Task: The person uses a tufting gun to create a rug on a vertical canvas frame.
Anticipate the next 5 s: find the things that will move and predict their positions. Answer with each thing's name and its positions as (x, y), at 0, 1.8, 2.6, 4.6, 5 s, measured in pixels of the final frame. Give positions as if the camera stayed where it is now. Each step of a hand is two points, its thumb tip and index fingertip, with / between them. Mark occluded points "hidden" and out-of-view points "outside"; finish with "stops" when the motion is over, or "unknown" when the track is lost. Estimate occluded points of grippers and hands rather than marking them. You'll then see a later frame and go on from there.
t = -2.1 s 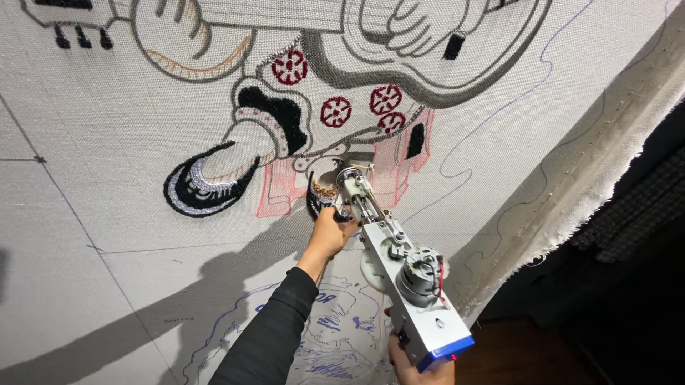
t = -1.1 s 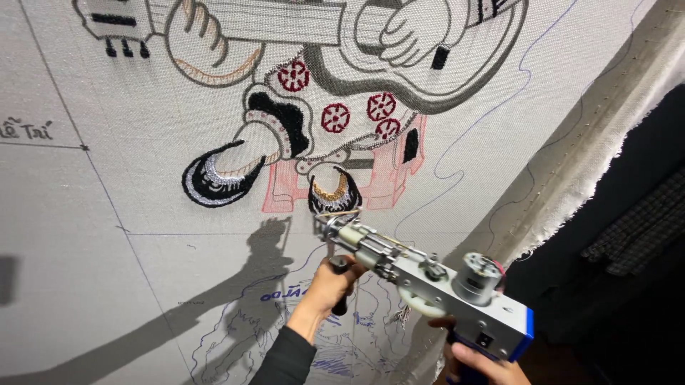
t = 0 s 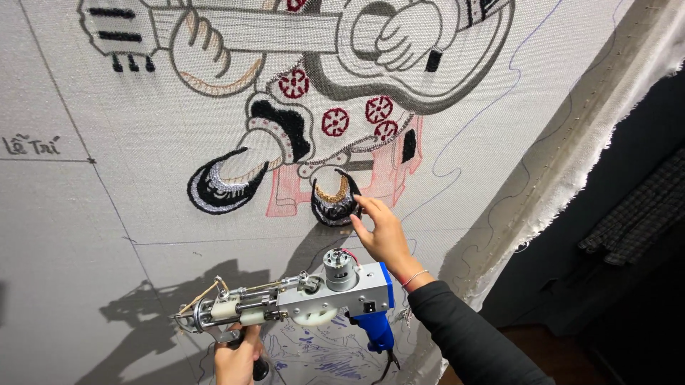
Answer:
silver and blue tufting gun: (310, 302) (332, 311) (397, 329) (410, 331) (411, 322)
tan yarn strand: (209, 289) (224, 281) (302, 266) (327, 353) (324, 356)
left hand: (258, 323)/(259, 319) (269, 317)/(265, 314) (327, 339)/(320, 316) (331, 316)/(333, 316) (332, 312)/(331, 312)
right hand: (353, 219)/(357, 198) (396, 360)/(382, 337) (439, 374)/(432, 341) unknown

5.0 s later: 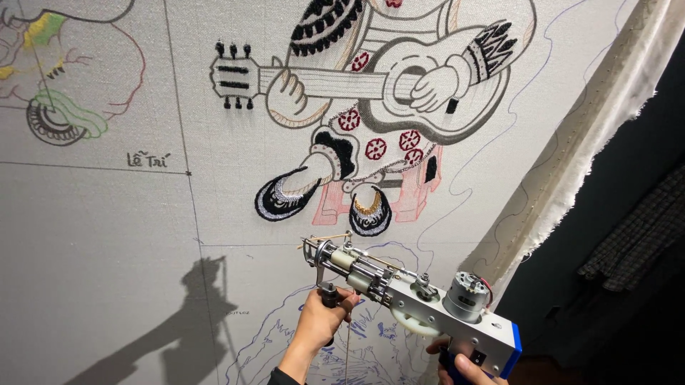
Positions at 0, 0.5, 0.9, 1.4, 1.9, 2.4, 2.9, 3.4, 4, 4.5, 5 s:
silver and blue tufting gun: (420, 307) (398, 292) (380, 267) (370, 252) (366, 253) (368, 257) (368, 253) (344, 259) (351, 252) (345, 254) (338, 257)
tan yarn strand: (349, 337) (337, 318) (332, 295) (325, 280) (324, 278) (326, 279) (327, 276) (319, 285) (323, 282) (318, 283) (317, 284)
left hand: (356, 298)/(355, 300) (336, 282)/(335, 285) (331, 251)/(332, 254) (329, 241)/(327, 241) (327, 241)/(327, 242) (323, 245)/(325, 247) (321, 244)/(325, 245) (313, 235)/(309, 246) (315, 238)/(312, 238) (315, 235)/(314, 240) (310, 238)/(312, 240)
right hand: (459, 352)/(440, 345) (426, 338)/(417, 313) (391, 320)/(385, 306) (380, 298)/(373, 287) (370, 298)/(365, 287) (376, 306)/(369, 290) (375, 300)/(367, 287) (345, 304)/(355, 289) (346, 293)/(346, 284) (347, 301)/(355, 290) (343, 305)/(349, 294)

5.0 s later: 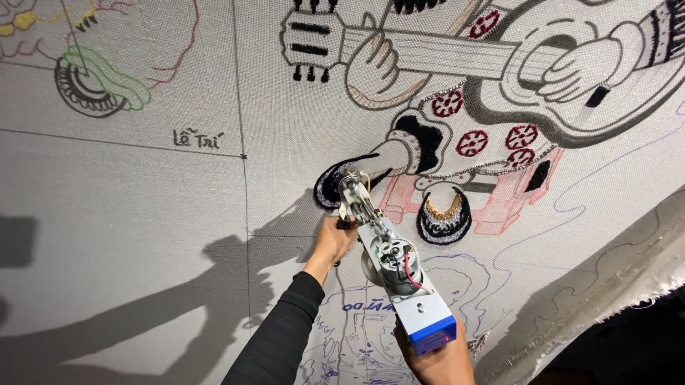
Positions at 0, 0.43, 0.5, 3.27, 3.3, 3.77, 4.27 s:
silver and blue tufting gun: (390, 260) (397, 272) (397, 273) hidden hidden hidden (461, 290)
tan yarn strand: (362, 289) (364, 184) (364, 184) hidden hidden hidden (396, 291)
left hand: (354, 226)/(356, 228) (359, 230)/(355, 228) (359, 230)/(355, 227) (352, 191)/(348, 192) (352, 192)/(348, 194) (355, 204)/(344, 203) (347, 214)/(342, 218)

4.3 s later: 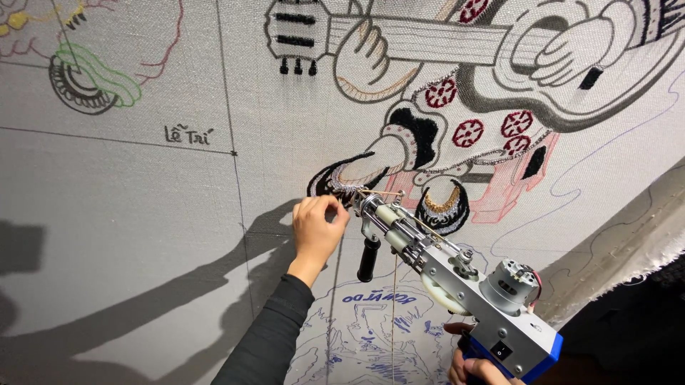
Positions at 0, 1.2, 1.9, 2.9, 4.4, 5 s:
silver and blue tufting gun: (458, 281) (448, 266) (442, 260) (401, 262) (459, 280) (454, 276)
tan yarn strand: (394, 283) (382, 289) (384, 285) (365, 280) (402, 295) (393, 293)
left hand: (342, 208)/(337, 211) (387, 252)/(384, 254) (387, 244)/(386, 245) (359, 230)/(353, 229) (396, 253)/(393, 254) (397, 255)/(391, 255)
right hand: (478, 375)/(458, 344) (461, 343)/(445, 318) (453, 336)/(436, 307) (399, 330)/(408, 306) (482, 344)/(451, 314) (470, 353)/(455, 320)

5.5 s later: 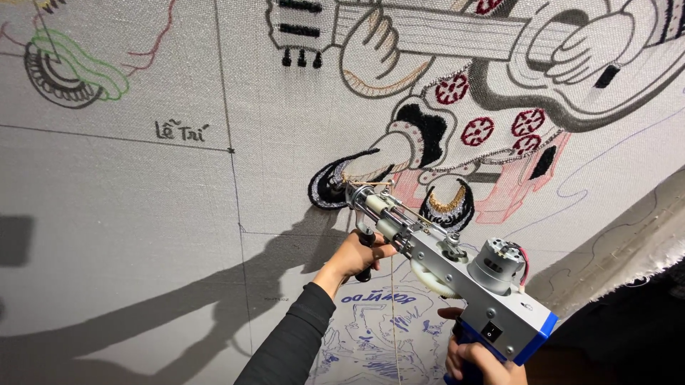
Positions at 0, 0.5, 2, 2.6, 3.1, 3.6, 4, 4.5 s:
silver and blue tufting gun: (447, 269) (407, 261) (456, 297) (396, 242) (281, 235) (173, 229) (233, 253) (363, 264)
tan yarn strand: (393, 289) (375, 296) (395, 307) (355, 306) (309, 269) (380, 218) (279, 305) (296, 323)
left hand: (395, 250)/(391, 250) (368, 234)/(364, 235) (392, 276)/(397, 274) (332, 244)/(336, 251) unknown
right hand: (463, 348)/(449, 314) (411, 335)/(411, 308) (485, 368)/(469, 333) (365, 351)/(370, 356) (515, 294)/(500, 304) (470, 52)/(441, 75) (449, 269)/(445, 246) (400, 321)/(385, 311)

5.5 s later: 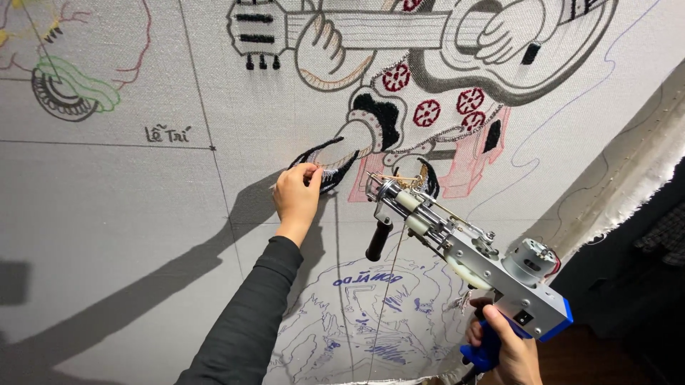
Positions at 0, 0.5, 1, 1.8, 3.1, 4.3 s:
silver and blue tufting gun: (478, 262) (473, 259) (469, 259) (465, 259) (460, 261) (458, 262)
tan yarn strand: (393, 267) (388, 267) (381, 270) stops
left hand: (321, 171)/(314, 171) (333, 197)/(324, 195) (328, 192)/(323, 193) (318, 174)/(313, 173) stops
right hand: (489, 309)/(476, 305) (483, 306)/(471, 303) (480, 304)/(468, 303) (480, 308)/(471, 305) stops

